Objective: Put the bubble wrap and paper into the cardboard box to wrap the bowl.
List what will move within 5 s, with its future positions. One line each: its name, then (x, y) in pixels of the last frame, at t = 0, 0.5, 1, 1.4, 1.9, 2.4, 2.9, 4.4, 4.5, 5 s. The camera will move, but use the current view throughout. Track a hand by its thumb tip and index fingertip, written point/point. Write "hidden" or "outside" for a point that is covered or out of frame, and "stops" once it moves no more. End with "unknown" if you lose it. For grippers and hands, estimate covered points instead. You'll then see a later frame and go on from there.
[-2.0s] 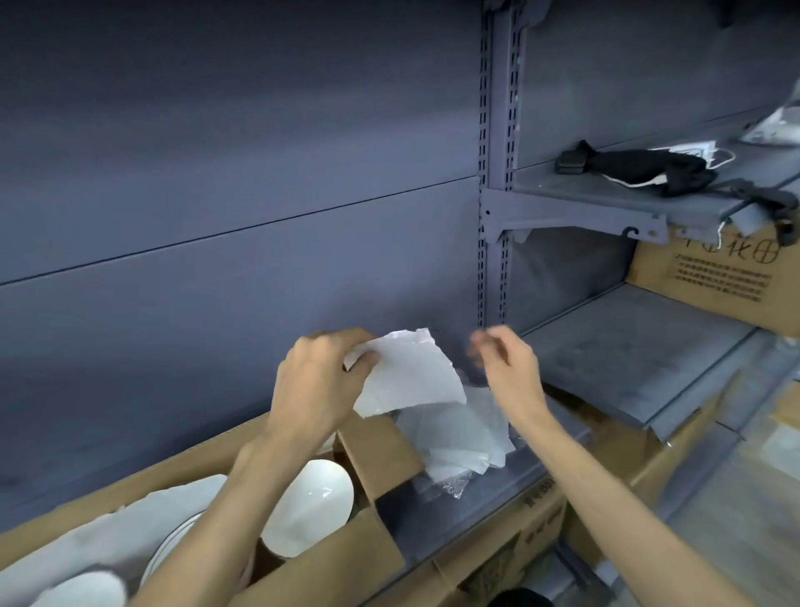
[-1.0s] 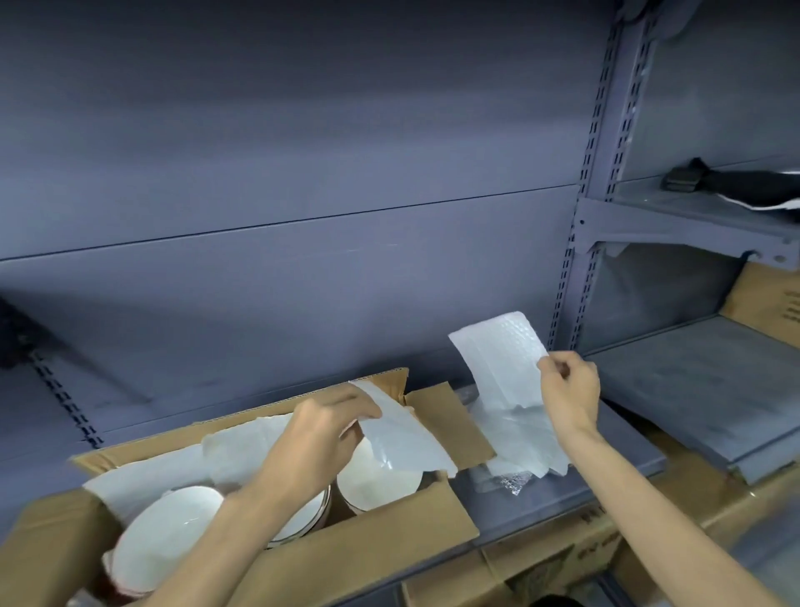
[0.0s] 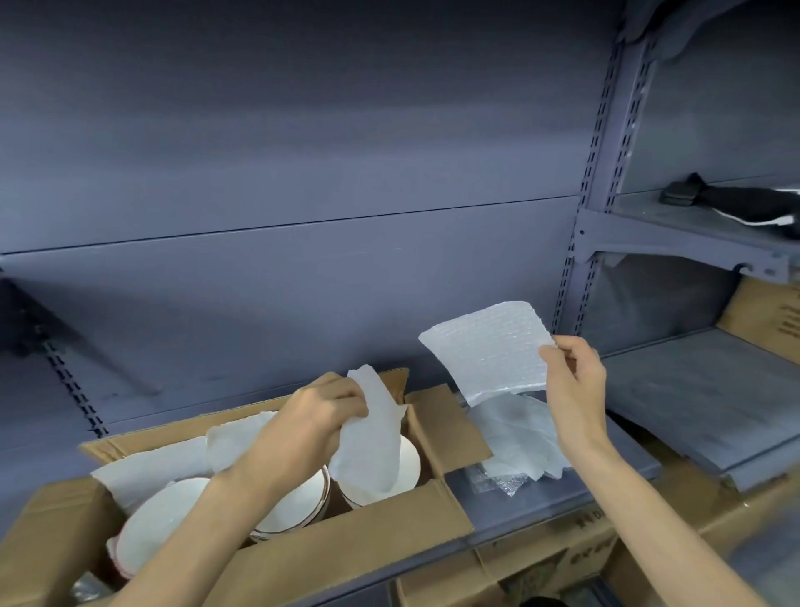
white bubble wrap sheet: (371, 432) (404, 462) (406, 439) (421, 447) (418, 426) (418, 429) (421, 430) stops
white bubble wrap sheet: (490, 350) (488, 356) (496, 366) (485, 365) (469, 357) (462, 353) (473, 337) (434, 347) (404, 351) (114, 419)
left hand: (314, 435)/(354, 425) (364, 465)/(400, 458) (379, 405)/(384, 410) (395, 429)/(405, 417) (403, 413)/(401, 377) (398, 387)/(417, 406) (398, 386)/(415, 402) (367, 387)/(397, 406) (316, 368)/(357, 387) (51, 433)/(34, 444)
right hand: (544, 349)/(540, 342) (539, 358)/(535, 351) (549, 364)/(544, 358) (535, 368)/(530, 362) (525, 352)/(519, 350) (517, 348)/(514, 347) (528, 336)/(524, 333) (495, 340)/(489, 340) (466, 340)/(461, 347) (194, 393)/(185, 384)

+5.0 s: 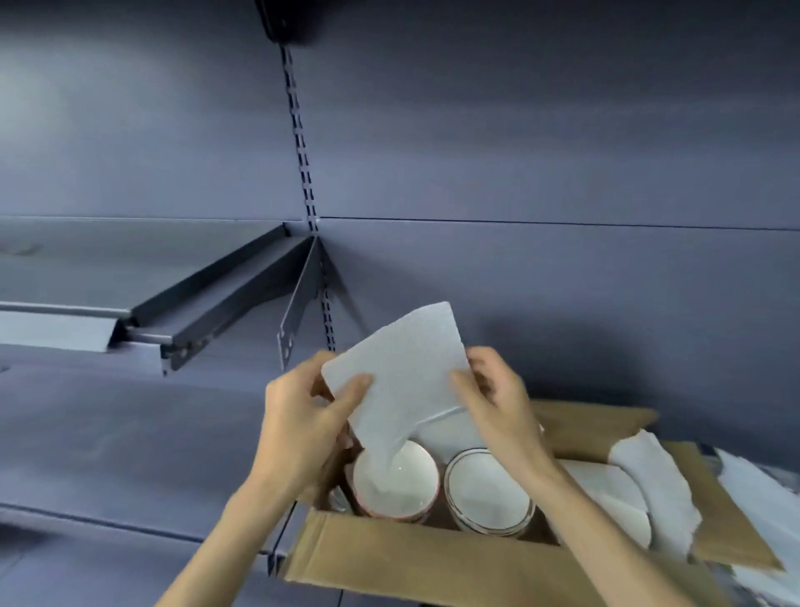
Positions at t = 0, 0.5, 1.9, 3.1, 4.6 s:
white bubble wrap sheet: (400, 378) (289, 416) (335, 433) (331, 434) hidden
left hand: (367, 376)/(356, 382) (275, 428)/(276, 429) (316, 450)/(311, 454) (311, 460)/(307, 472) (787, 478)/(789, 455)
right hand: (454, 373)/(450, 363) (388, 412)/(374, 395) (343, 429)/(326, 447) (369, 387)/(333, 420) outside

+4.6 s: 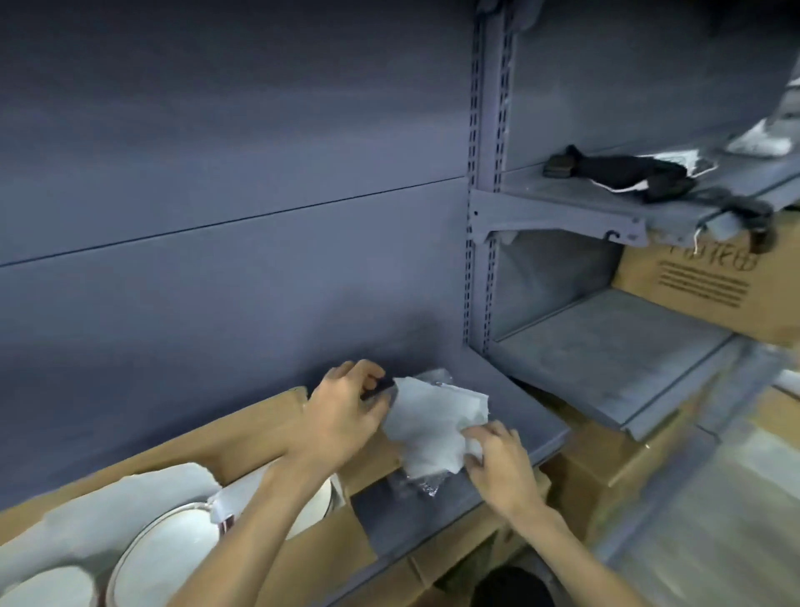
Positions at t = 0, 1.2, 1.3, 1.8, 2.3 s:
white padded wrapping sheet: (431, 423) (368, 379) (339, 383) (237, 396) outside
white padded wrapping sheet: hidden (437, 425) (435, 423) (389, 367) (110, 443)
left hand: (381, 395)/(381, 377) (335, 358)/(332, 338) (302, 362)/(281, 342) (154, 455)/(197, 397) outside
right hand: (469, 455)/(461, 429) (458, 459)/(448, 424) (459, 459)/(449, 437) (399, 370)/(375, 357) (145, 428)/(156, 425)

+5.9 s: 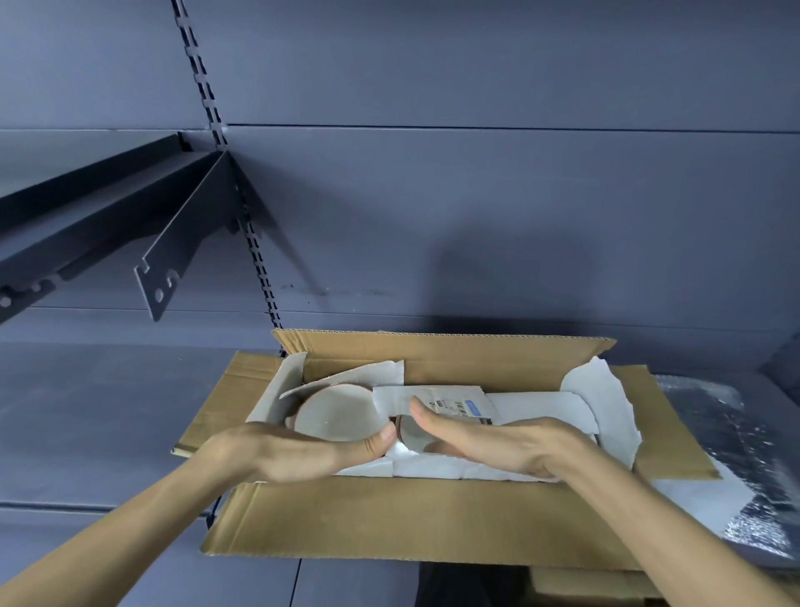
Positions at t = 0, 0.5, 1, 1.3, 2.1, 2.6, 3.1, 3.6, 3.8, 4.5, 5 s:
white padded wrapping sheet: hidden hidden (428, 452) (420, 463) (453, 431) stops
white padded wrapping sheet: (706, 498) (706, 498) (706, 498) (706, 498) (706, 498) (706, 498) (706, 498) (706, 498) (686, 509) outside (569, 428)

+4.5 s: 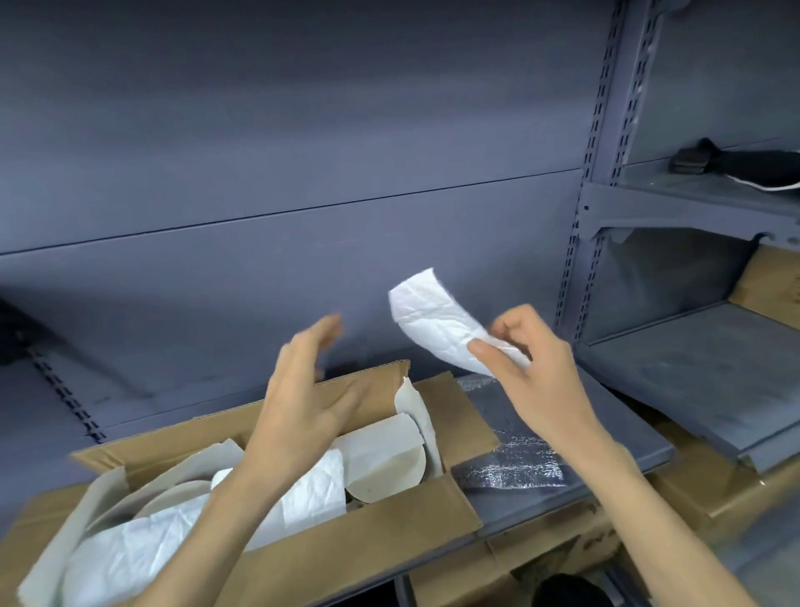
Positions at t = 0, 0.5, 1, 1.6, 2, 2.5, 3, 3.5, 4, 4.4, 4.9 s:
white bubble wrap sheet: (420, 423) (420, 423) (420, 423) (420, 423) (420, 423) (420, 423) (420, 423) (420, 423) (398, 437) (381, 438) (382, 425)
white padded wrapping sheet: (131, 551) (131, 551) (131, 551) (131, 551) (131, 551) (131, 551) (131, 551) (131, 551) (131, 551) (131, 551) (173, 542)
white padded wrapping sheet: (444, 325) (315, 456) (344, 481) (353, 478) (349, 478) (350, 479) (371, 472) (382, 467) (374, 484) (355, 485) (328, 485)
left hand: (364, 382)/(341, 319) (286, 456)/(252, 477) (326, 498)/(319, 470) (346, 520)/(347, 502) (336, 500)/(315, 505) (331, 475)/(310, 488) (359, 472)/(385, 426) (408, 440)/(398, 441) (369, 442)/(375, 429) (341, 430)/(354, 419) (163, 543)/(178, 520)
right hand: (474, 342)/(493, 344) (346, 436)/(369, 422) (380, 461)/(371, 453) (387, 447)/(380, 449) (398, 457)/(379, 464) (387, 462)/(375, 471) (467, 400)/(433, 377) (457, 417)/(428, 404) (436, 436)/(403, 433) (414, 449)/(387, 448) (336, 462)/(326, 455)

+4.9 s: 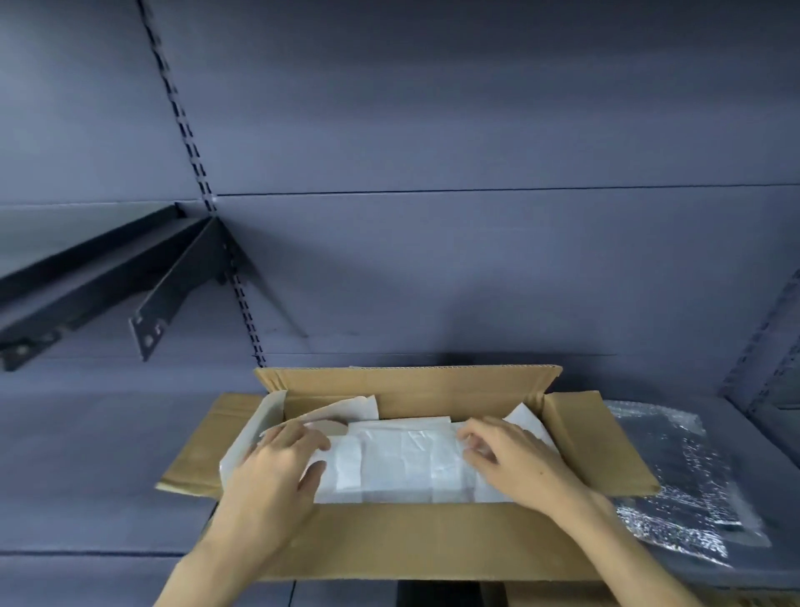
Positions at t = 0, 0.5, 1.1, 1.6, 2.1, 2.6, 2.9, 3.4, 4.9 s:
white bubble wrap sheet: (531, 428) (551, 434) (551, 434) (551, 434) (543, 426) (526, 429) (531, 424) (539, 453) hidden
white bubble wrap sheet: (251, 434) (251, 434) (267, 420) (282, 424) (279, 450) (277, 441) stops
white padded wrapping sheet: (328, 471) (298, 472) (315, 472) stops
white padded wrapping sheet: (469, 469) (482, 464) (482, 464) (482, 464) (482, 464) (482, 464) (469, 450) (485, 456) (464, 477)
silver foil bubble wrap: (669, 494) (669, 494) (669, 494) (669, 494) (669, 494) (669, 494) (669, 494) (669, 494) (548, 456)
left hand: (316, 468)/(329, 452) (313, 474)/(323, 469) (262, 464)/(276, 446) (333, 435)/(318, 438) (388, 432)/(339, 418) (430, 421)/(428, 412) (509, 458)/(532, 438) (536, 473)/(538, 450) (506, 400)/(480, 386)
right hand: (468, 448)/(457, 438) (306, 457)/(320, 385) (317, 461)/(317, 442) (417, 442)/(400, 430) (519, 449)/(563, 397) (500, 458)/(522, 491) (518, 461)/(529, 485) (683, 512)/(719, 525) (584, 481)/(596, 492)

